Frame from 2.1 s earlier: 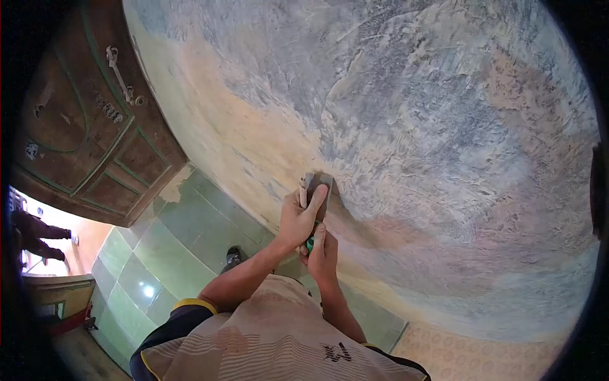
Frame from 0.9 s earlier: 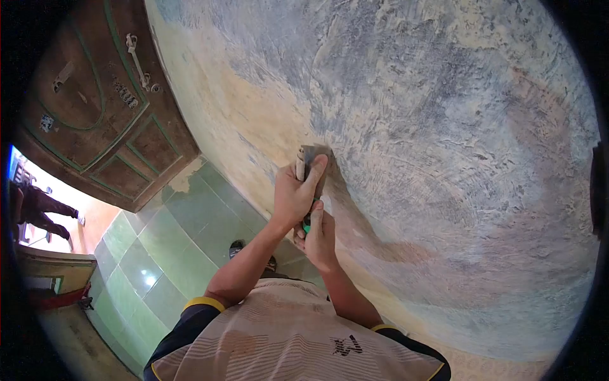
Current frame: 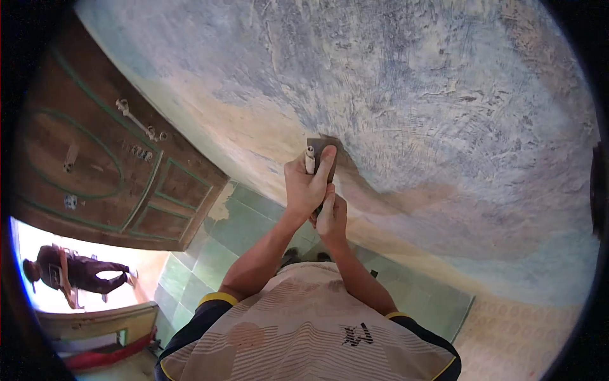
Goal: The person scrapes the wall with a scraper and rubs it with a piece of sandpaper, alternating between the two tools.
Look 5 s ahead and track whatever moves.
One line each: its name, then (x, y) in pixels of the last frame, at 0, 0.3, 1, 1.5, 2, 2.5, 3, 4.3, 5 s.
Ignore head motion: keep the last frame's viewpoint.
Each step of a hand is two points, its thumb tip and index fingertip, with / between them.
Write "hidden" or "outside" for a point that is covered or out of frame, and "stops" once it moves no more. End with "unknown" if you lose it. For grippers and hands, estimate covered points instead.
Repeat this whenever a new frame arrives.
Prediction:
metal scraper with green and black handle: (322, 177) (312, 182) (314, 180) (317, 194) (320, 170) (318, 173) (319, 176) (349, 234) (367, 233)
folded piece of sandpaper: (310, 160) (305, 164) (310, 162) (308, 180) (310, 157) (309, 160) (312, 165) (322, 255) (313, 223)
left hand: (330, 152)/(325, 168) (325, 158)/(321, 171) (328, 158)/(327, 163) (326, 177)/(321, 191) (330, 151)/(322, 169) (329, 154)/(321, 175) (329, 159)/(322, 176) (338, 259)/(336, 250) (320, 231)/(313, 222)
right hand: (332, 186)/(312, 208) (322, 191)/(300, 210) (319, 189)/(301, 208) (322, 199)/(307, 218) (330, 180)/(308, 202) (326, 182)/(303, 206) (329, 184)/(306, 209) (337, 254)/(351, 255) (350, 258)/(370, 261)

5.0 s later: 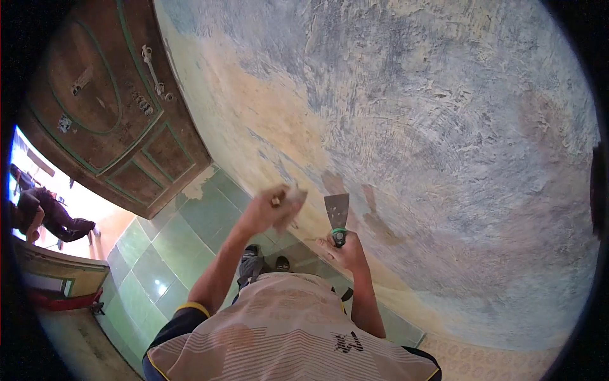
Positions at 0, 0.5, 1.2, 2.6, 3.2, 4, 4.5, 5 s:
metal scraper with green and black handle: (338, 221) (324, 239) (310, 230) (269, 188) (259, 179) (231, 169) (208, 128) (205, 128)
folded piece of sandpaper: (291, 196) (329, 139) (249, 63) (250, 72) (229, 37) (195, 25) (195, 22) (209, 46)
left hand: (296, 204)/(291, 196) (336, 154)/(336, 136) (262, 79)/(255, 70) (255, 94)/(246, 73) (231, 53)/(223, 38) (202, 33)/(193, 23) (197, 33)/(192, 21) (204, 60)/(203, 45)
right hand: (317, 241)/(334, 249) (308, 258)/(322, 264) (302, 250)/(319, 252) (264, 195)/(272, 201) (255, 187)/(261, 194) (227, 179)/(233, 186) (206, 132)/(212, 138) (202, 131)/(208, 136)

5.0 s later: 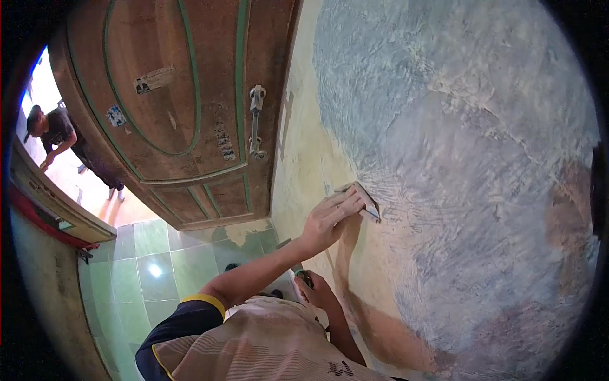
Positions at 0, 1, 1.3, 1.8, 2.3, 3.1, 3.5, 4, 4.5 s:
metal scraper with green and black handle: (301, 272) (286, 190) (282, 147) (300, 138) (297, 128) (303, 126) (295, 112) (297, 123) (294, 121)
folded piece of sandpaper: (366, 202) (257, 138) (261, 136) (286, 135) (287, 126) (291, 122) (287, 110) (290, 116) (290, 115)
left hand: (348, 213)/(363, 199) (260, 145)/(263, 141) (268, 139)/(275, 132) (297, 135)/(306, 119) (301, 128)/(308, 114) (303, 122)/(308, 108) (297, 110)/(305, 94) (299, 113)/(304, 100) (297, 110)/(302, 99)
right hand: (295, 278)/(299, 283) (275, 199)/(278, 199) (277, 153)/(273, 156) (296, 148)/(306, 145) (281, 147)/(276, 143) (290, 151)/(280, 150) (281, 130)/(273, 132) (282, 146)/(279, 146) (273, 144)/(267, 145)

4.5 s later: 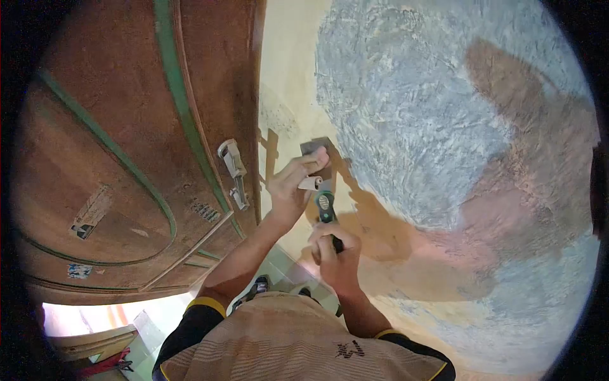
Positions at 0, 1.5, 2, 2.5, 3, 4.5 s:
metal scraper with green and black handle: (324, 193) (355, 226) (361, 226) (369, 227) (377, 233) (378, 211)
folded piece of sandpaper: (310, 183) (340, 228) (343, 224) (347, 230) (352, 230) (356, 231)
left hand: (312, 170)/(319, 159) (349, 220)/(352, 198) (354, 212)/(355, 200) (353, 219)/(356, 198) (360, 217)/(357, 206) (352, 234)/(362, 208)
right hand: (316, 234)/(309, 238) (365, 261)/(358, 267) (370, 262)/(366, 268) (377, 256)/(372, 258) (413, 260)/(394, 245) (409, 246)/(392, 251)

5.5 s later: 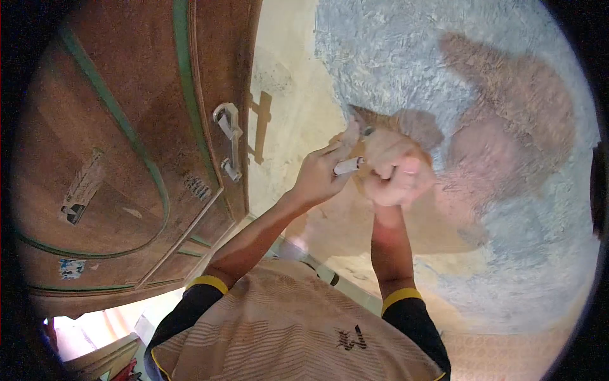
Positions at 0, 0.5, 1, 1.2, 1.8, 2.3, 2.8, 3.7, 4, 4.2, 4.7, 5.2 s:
metal scraper with green and black handle: (369, 132) (364, 124) (351, 115) (356, 115) (355, 99) (336, 127) (312, 188) (402, 268) (417, 277) (427, 265) (416, 254) (427, 257)
folded piece of sandpaper: (349, 166) (340, 164) (334, 160) (332, 156) (331, 144) (298, 162) (294, 169) (402, 240) (422, 260) (430, 252) (411, 243) (423, 250)
left hand: (349, 172)/(355, 142) (342, 167)/(345, 152) (334, 161)/(339, 141) (334, 152)/(337, 131) (330, 146)/(336, 106) (314, 160)/(314, 151) (292, 155)/(296, 165) (412, 246)/(408, 249) (429, 270)/(424, 273) (436, 261)/(427, 269) (418, 248)/(408, 256) (429, 256)/(418, 264)
right hand: (391, 155)/(383, 169) (388, 135)/(379, 154) (386, 137)/(369, 151) (409, 131)/(382, 151) (417, 83)/(384, 114) (386, 117)/(363, 140) (355, 200)/(342, 203) (392, 274)/(409, 271) (414, 280)/(425, 279) (419, 272)/(430, 272) (411, 260)/(420, 259) (421, 264)/(429, 262)

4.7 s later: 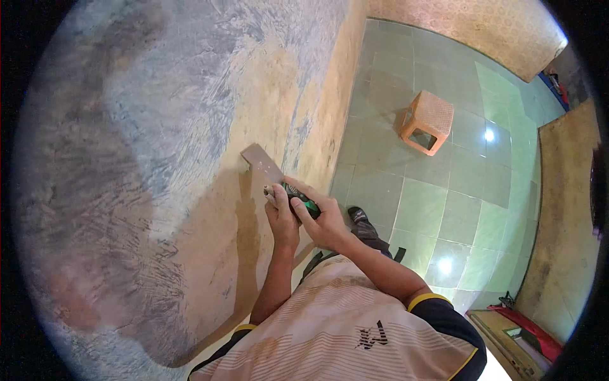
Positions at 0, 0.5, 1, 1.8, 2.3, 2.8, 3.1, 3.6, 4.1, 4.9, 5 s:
metal scraper with green and black handle: (284, 184) (282, 166) (278, 153) (281, 138) (277, 151) (280, 128) (285, 145) (281, 162) (278, 167) (277, 157) (277, 167)
folded piece of sandpaper: (270, 195) (273, 177) (269, 168) (269, 150) (268, 166) (271, 143) (277, 158) (255, 163) (253, 168) (252, 156) (254, 167)
left hand: (274, 185)/(290, 184) (280, 162)/(298, 170) (275, 154)/(292, 166) (278, 137)/(296, 150) (274, 150)/(293, 163) (277, 131)/(297, 145) (284, 145)/(302, 163) (249, 157)/(274, 153) (251, 163)/(270, 158) (253, 147)/(277, 151) (249, 160)/(276, 160)
right hand: (295, 201)/(289, 179) (295, 179)/(288, 158) (293, 169)/(283, 152) (295, 155)/(285, 139) (291, 169)/(281, 151) (295, 142)/(286, 127) (301, 158)/(289, 145) (297, 174)/(285, 156) (295, 180)/(283, 161) (292, 171)/(282, 155) (294, 174)/(281, 156)

